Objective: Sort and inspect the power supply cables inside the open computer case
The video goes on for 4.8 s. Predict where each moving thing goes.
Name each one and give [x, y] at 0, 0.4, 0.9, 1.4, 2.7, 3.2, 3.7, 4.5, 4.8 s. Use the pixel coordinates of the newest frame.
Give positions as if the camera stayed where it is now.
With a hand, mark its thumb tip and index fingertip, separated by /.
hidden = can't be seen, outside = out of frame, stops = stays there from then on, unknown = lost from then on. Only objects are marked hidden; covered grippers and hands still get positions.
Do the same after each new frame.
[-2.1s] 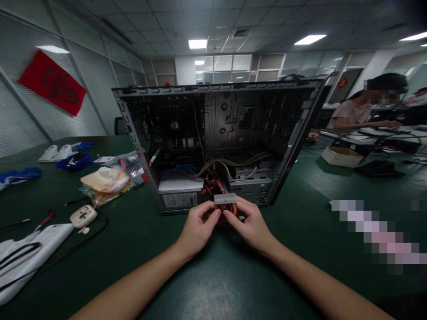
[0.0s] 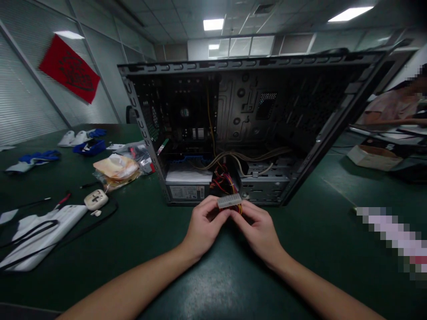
multicolored power cable bundle with white 24-pin connector: [229, 201] [226, 198] [225, 198] [224, 197] [222, 204] [219, 206] [221, 206] [222, 208] [220, 213]
left hand: [230, 210]/[233, 209] [228, 208]/[233, 204] [228, 208]/[231, 203] [228, 207]/[232, 206] [228, 211]/[230, 211] [227, 212]/[228, 216] [229, 211]/[231, 212] [231, 214]/[232, 220] [228, 217]/[229, 224]
right hand: [231, 211]/[226, 215] [231, 210]/[228, 221] [231, 209]/[231, 218] [231, 210]/[226, 220] [231, 213]/[224, 217] [234, 212]/[228, 223] [232, 214]/[229, 218] [232, 217]/[229, 223] [234, 224]/[226, 225]

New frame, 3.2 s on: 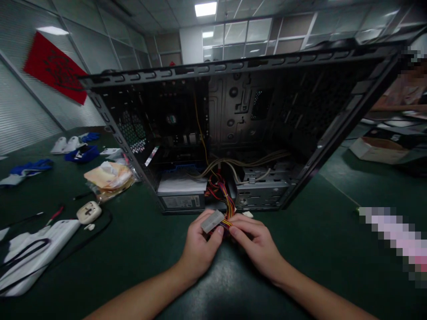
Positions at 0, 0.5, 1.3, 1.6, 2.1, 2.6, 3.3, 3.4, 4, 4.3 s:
multicolored power cable bundle with white 24-pin connector: [214, 220] [216, 219] [217, 223] [215, 228] [216, 233] [215, 230] [171, 170] [166, 158] [171, 147] [167, 146]
left hand: [223, 227]/[224, 230] [224, 225]/[227, 226] [226, 230]/[228, 236] [224, 233]/[225, 240] [231, 237]/[227, 243] [232, 236]/[229, 243] [194, 207]/[190, 189] [200, 207]/[203, 200] [210, 215]/[215, 217] [211, 217]/[216, 218]
right hand: [229, 228]/[224, 238] [228, 229]/[225, 232] [228, 232]/[225, 238] [230, 240]/[222, 242] [233, 239]/[225, 240] [229, 238]/[222, 245] [176, 183]/[181, 187] [170, 167]/[176, 170] [175, 150]/[183, 152] [168, 153]/[179, 150]

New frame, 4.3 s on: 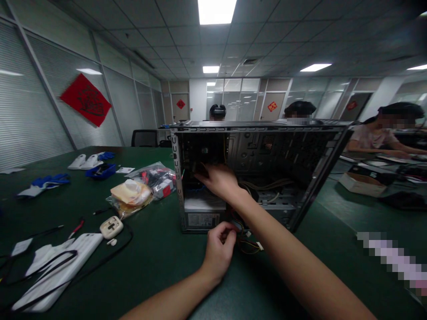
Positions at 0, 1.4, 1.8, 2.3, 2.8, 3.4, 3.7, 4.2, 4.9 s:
multicolored power cable bundle with white 24-pin connector: [199, 168] [198, 168] [200, 168] [223, 191] [243, 226] [265, 230] [262, 229] [267, 258] [267, 260]
left hand: [236, 231]/[240, 233] [239, 236]/[245, 238] [239, 235]/[243, 236] [209, 186]/[215, 191] [257, 242]/[254, 244] [246, 239]/[248, 257] [249, 239]/[252, 241] [246, 256]/[254, 257] [252, 257]/[258, 259]
right hand: [200, 173]/[205, 172] [201, 171]/[205, 175] [201, 170]/[206, 173] [248, 198]/[247, 207] [263, 262]/[247, 220] [251, 232]/[233, 232] [249, 230]/[233, 225] [257, 264]/[243, 238] [256, 271]/[242, 237]

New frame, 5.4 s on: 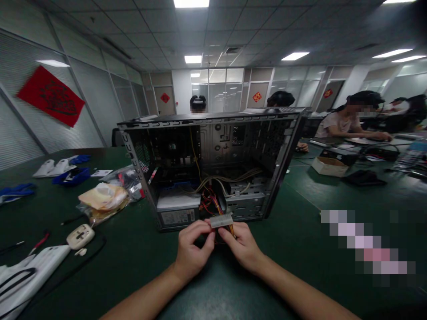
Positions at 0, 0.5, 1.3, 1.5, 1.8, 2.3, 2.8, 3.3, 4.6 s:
multicolored power cable bundle with white 24-pin connector: [221, 221] [220, 219] [218, 219] [220, 219] [219, 219] [220, 249] [220, 267] [212, 250] [172, 165]
left hand: [213, 234]/[217, 236] [213, 231]/[215, 235] [214, 229]/[217, 233] [216, 232]/[218, 235] [214, 230]/[216, 235] [221, 246]/[223, 242] [228, 271]/[220, 224] [213, 261]/[217, 218] [214, 230]/[215, 241]
right hand: [219, 231]/[207, 229] [218, 227]/[210, 232] [217, 227]/[217, 235] [218, 228]/[215, 235] [217, 228]/[217, 238] [223, 254]/[208, 244] [220, 266]/[209, 267] [217, 260]/[205, 258] [173, 167]/[179, 169]

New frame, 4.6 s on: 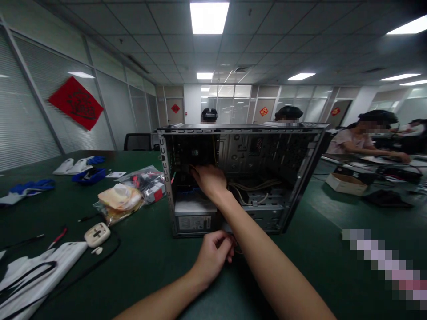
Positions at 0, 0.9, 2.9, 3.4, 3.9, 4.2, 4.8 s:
multicolored power cable bundle with white 24-pin connector: [193, 169] [193, 173] [189, 174] [214, 192] [254, 227] [244, 224] [238, 227]
right hand: [193, 171]/[198, 174] [195, 172]/[199, 176] [186, 174]/[194, 177] [236, 206]/[238, 211] [241, 231]/[225, 232] [236, 224]/[222, 228] [230, 230]/[216, 230]

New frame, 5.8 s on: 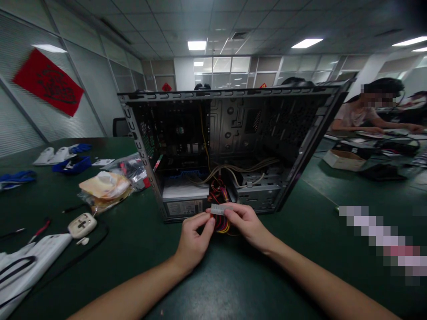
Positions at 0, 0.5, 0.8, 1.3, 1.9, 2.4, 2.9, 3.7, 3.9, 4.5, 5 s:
multicolored power cable bundle with white 24-pin connector: [220, 217] [222, 219] [224, 217] [224, 218] [220, 218] [220, 218] [215, 211] [218, 218] [221, 224] [220, 236] [209, 216]
left hand: [218, 221]/[223, 223] [215, 220]/[215, 227] [217, 221]/[218, 224] [219, 224]/[218, 227] [217, 226]/[218, 227] [217, 223]/[220, 224] [216, 221]/[219, 209] [218, 229]/[221, 219] [220, 230]/[224, 228] [213, 243]/[215, 236] [208, 220]/[218, 220]
right hand: [224, 211]/[211, 211] [226, 206]/[215, 214] [227, 206]/[215, 212] [226, 206]/[215, 215] [224, 210]/[213, 215] [224, 213]/[212, 214] [221, 213]/[219, 224] [221, 227]/[209, 213] [218, 237]/[209, 221] [218, 249]/[207, 232] [215, 228]/[203, 220]

